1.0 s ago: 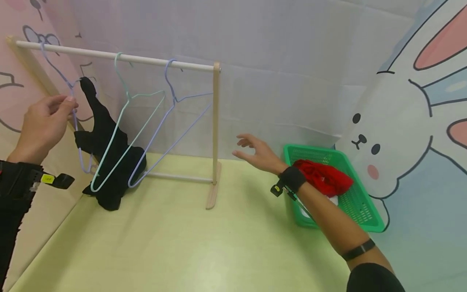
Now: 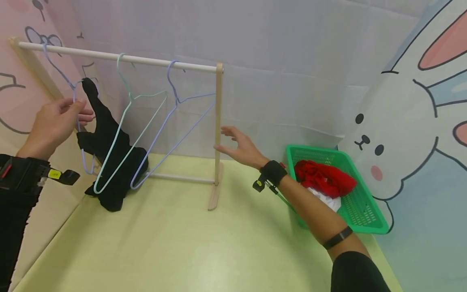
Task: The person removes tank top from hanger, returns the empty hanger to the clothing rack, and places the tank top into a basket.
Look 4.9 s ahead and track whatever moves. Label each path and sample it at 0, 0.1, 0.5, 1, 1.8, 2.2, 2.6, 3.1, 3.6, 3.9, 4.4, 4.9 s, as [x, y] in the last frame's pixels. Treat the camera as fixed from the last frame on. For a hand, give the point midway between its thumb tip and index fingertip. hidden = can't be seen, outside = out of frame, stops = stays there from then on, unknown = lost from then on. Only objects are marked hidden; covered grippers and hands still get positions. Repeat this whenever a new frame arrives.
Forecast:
black tank top: [112, 157] [112, 157] [112, 157] [112, 157] [112, 157] [112, 157] [114, 156] [113, 155] [110, 153] [107, 152] [104, 154] [98, 160]
blue wire hanger: [83, 117] [82, 117] [84, 117] [84, 116] [86, 117] [88, 117] [86, 117] [88, 119] [81, 116] [77, 116] [71, 120] [66, 131]
left hand: [83, 100] [85, 102] [90, 104] [91, 102] [87, 97] [88, 101] [86, 99] [84, 99] [75, 95] [69, 93] [62, 97] [57, 109]
right hand: [218, 137] [216, 137] [209, 140] [203, 140] [208, 148] stops

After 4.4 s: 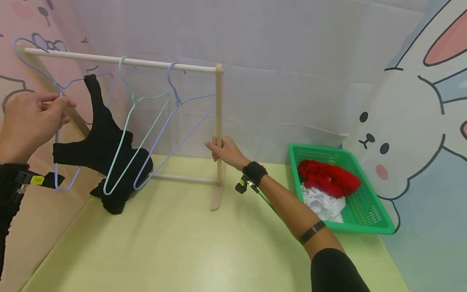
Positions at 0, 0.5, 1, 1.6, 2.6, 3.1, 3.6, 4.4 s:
black tank top: [108, 156] [102, 162] [101, 176] [96, 187] [93, 207] [94, 211] [98, 212] [98, 213]
blue wire hanger: [75, 122] [70, 134] [65, 152] [58, 169] [49, 197] [53, 205] [58, 207] [60, 207]
left hand: [66, 100] [62, 112] [57, 127] [50, 144] [37, 173] [44, 179] [48, 182] [54, 183]
right hand: [210, 149] [210, 149] [210, 149] [210, 149] [210, 149] [208, 152] [215, 150] [165, 167]

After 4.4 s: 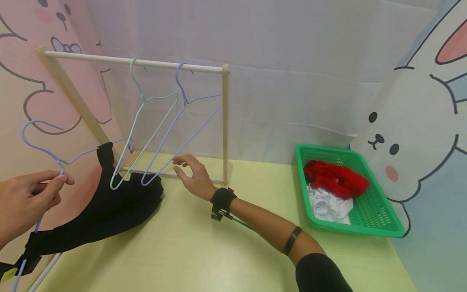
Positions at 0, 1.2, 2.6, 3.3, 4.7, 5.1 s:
black tank top: [109, 208] [113, 215] [116, 215] [117, 214] [118, 211] [118, 209]
blue wire hanger: [74, 201] [81, 207] [83, 207] [82, 209] [83, 211] [81, 213]
left hand: [68, 179] [80, 184] [83, 187] [80, 189] [79, 194] [75, 196]
right hand: [172, 165] [123, 162] [116, 162] [123, 160] [139, 156] [142, 154]

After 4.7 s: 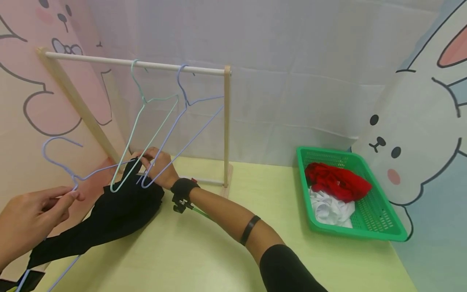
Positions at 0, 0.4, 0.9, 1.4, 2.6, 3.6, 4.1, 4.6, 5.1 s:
black tank top: [118, 213] [118, 212] [118, 212] [118, 212] [120, 213] [119, 223] [118, 223] [118, 224] [118, 217]
blue wire hanger: [82, 214] [80, 216] [77, 215] [76, 214] [77, 209] [84, 204] [84, 202] [86, 201] [89, 200]
left hand: [78, 197] [75, 198] [70, 197] [69, 198] [70, 192] [80, 186] [79, 185] [80, 183] [83, 182]
right hand: [139, 157] [142, 156] [144, 155] [145, 156] [149, 159] [127, 189] [114, 204] [106, 218] [106, 229]

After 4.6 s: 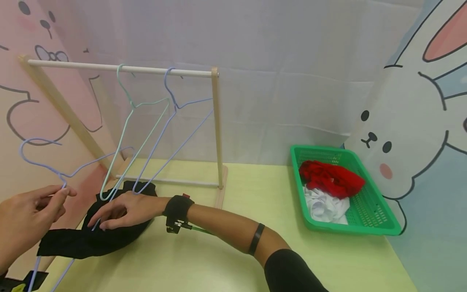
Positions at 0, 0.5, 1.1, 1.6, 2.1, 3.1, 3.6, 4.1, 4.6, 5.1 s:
black tank top: [109, 232] [109, 225] [109, 223] [111, 218] [114, 214] [116, 215] [117, 216] [118, 218] stops
blue wire hanger: [75, 210] [78, 209] [80, 210] [85, 209] [86, 209] [89, 208] [96, 208] [98, 208] [95, 199] [95, 192]
left hand: [68, 192] [71, 191] [73, 190] [78, 189] [79, 191] [82, 190] [89, 187] [90, 185] [87, 184] [86, 179]
right hand: [96, 227] [97, 238] [95, 246] [84, 249] [83, 258] [86, 268] [77, 279] [65, 281] [70, 284] [77, 287]

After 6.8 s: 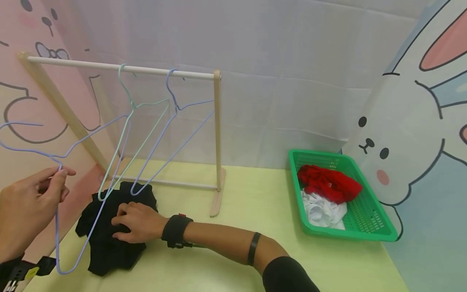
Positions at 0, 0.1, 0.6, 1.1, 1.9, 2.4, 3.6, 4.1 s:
black tank top: [112, 230] [112, 230] [113, 229] [114, 231] [118, 230] [121, 227] [130, 228] [138, 228]
blue wire hanger: [77, 188] [77, 188] [77, 190] [73, 188] [70, 180] [73, 177] [78, 168] [79, 165]
left hand: [67, 172] [67, 173] [67, 172] [62, 170] [61, 161] [65, 158] [66, 151] [68, 147]
right hand: [113, 232] [115, 230] [116, 226] [121, 231] [129, 232] [136, 228] [146, 221] [154, 214]

